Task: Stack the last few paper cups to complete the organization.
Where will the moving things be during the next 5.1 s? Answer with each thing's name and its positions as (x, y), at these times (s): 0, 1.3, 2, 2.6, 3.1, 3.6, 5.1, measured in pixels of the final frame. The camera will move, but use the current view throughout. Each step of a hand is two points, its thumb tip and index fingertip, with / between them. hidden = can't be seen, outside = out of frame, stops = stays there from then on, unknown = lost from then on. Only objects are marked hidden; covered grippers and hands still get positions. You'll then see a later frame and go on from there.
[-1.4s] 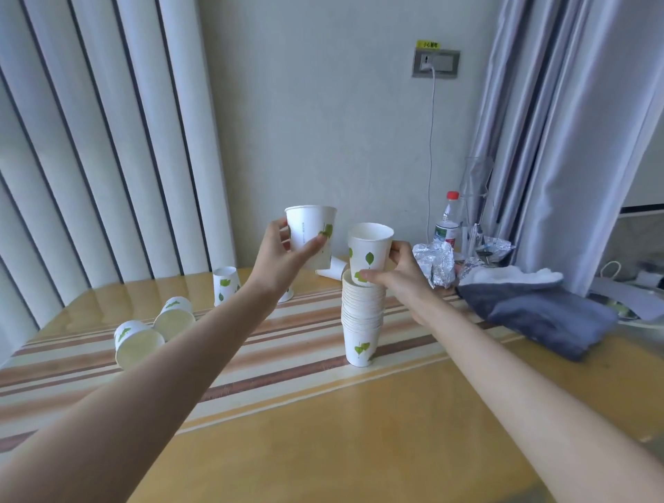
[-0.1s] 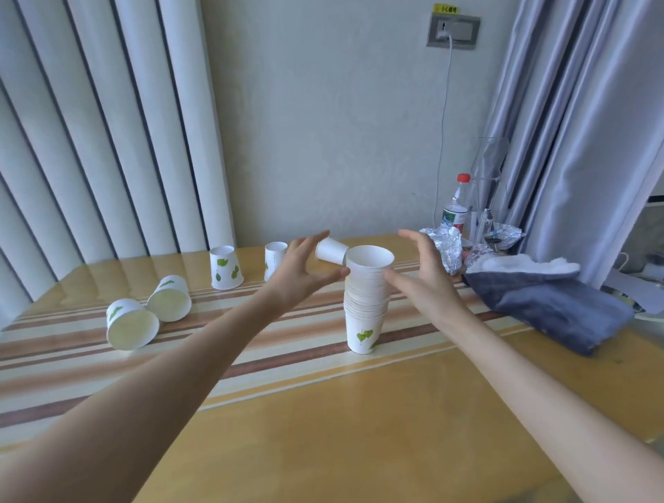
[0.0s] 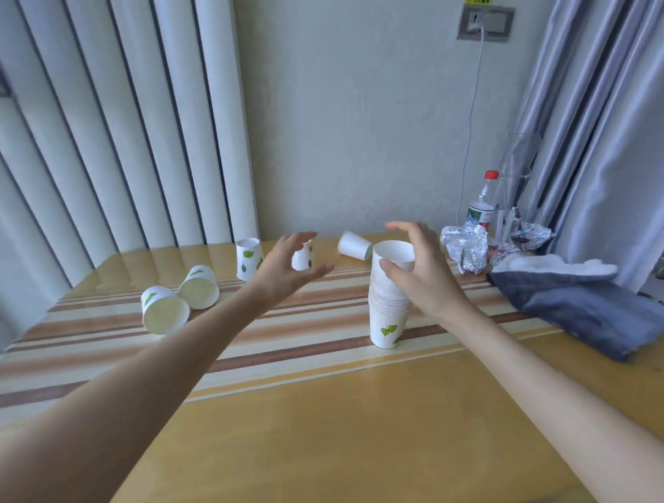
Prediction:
white paper cup with green leaves: (164, 310) (162, 314) (314, 213) (359, 198) (400, 212) (404, 244) hidden
white paper cup with green leaves: (199, 287) (201, 281) (418, 217) (398, 246) hidden hidden hidden
white paper cup with green leaves: (302, 254) (302, 254) (302, 254) (302, 254) (302, 254) (302, 254) (290, 247)
left hand: (331, 265)/(318, 234) (169, 332)/(167, 288) (339, 211)/(310, 203) (371, 196)/(341, 184) (407, 213)/(382, 201) (430, 259)/(379, 232) (255, 250)/(237, 243)
right hand: (384, 260)/(385, 227) (209, 300)/(217, 272) (402, 211)/(428, 187) (381, 254)/(401, 227) (412, 266)/(442, 230) (422, 266)/(451, 225) (279, 242)/(299, 236)

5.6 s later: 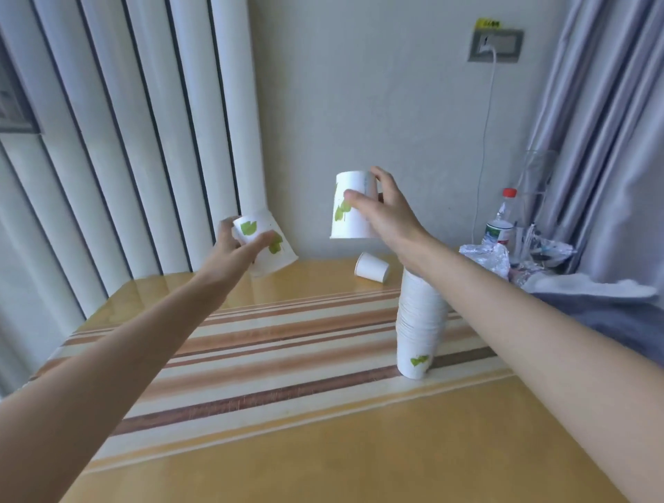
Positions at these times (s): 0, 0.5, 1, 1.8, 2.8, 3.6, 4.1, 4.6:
white paper cup with green leaves: (265, 243) (347, 228) (432, 228) (427, 275) hidden hidden hidden hidden
white paper cup with green leaves: (354, 205) (463, 212) (520, 237) (449, 237) (318, 254) hidden hidden hidden
plain white paper cup: (372, 268) (372, 268) (372, 268) (372, 268) (372, 268) (369, 266) (353, 245) (305, 238)
stack of paper cups: (420, 325) (420, 325) (420, 325) (420, 325) (315, 301) (286, 275) (288, 282) (292, 315)
left hand: (273, 231)/(251, 222) (356, 225)/(339, 227) (450, 239)/(418, 225) (442, 304)/(405, 268) (328, 319)/(305, 288) (297, 283)/(276, 261) (301, 293)/(278, 267) (308, 331)/(281, 295)
right hand: (346, 191)/(363, 170) (470, 209)/(471, 214) (514, 249)/(527, 245) (438, 255)/(444, 241) (314, 303)/(324, 278) (365, 280)/(380, 257) (342, 253)/(360, 242) (295, 260)/(293, 239)

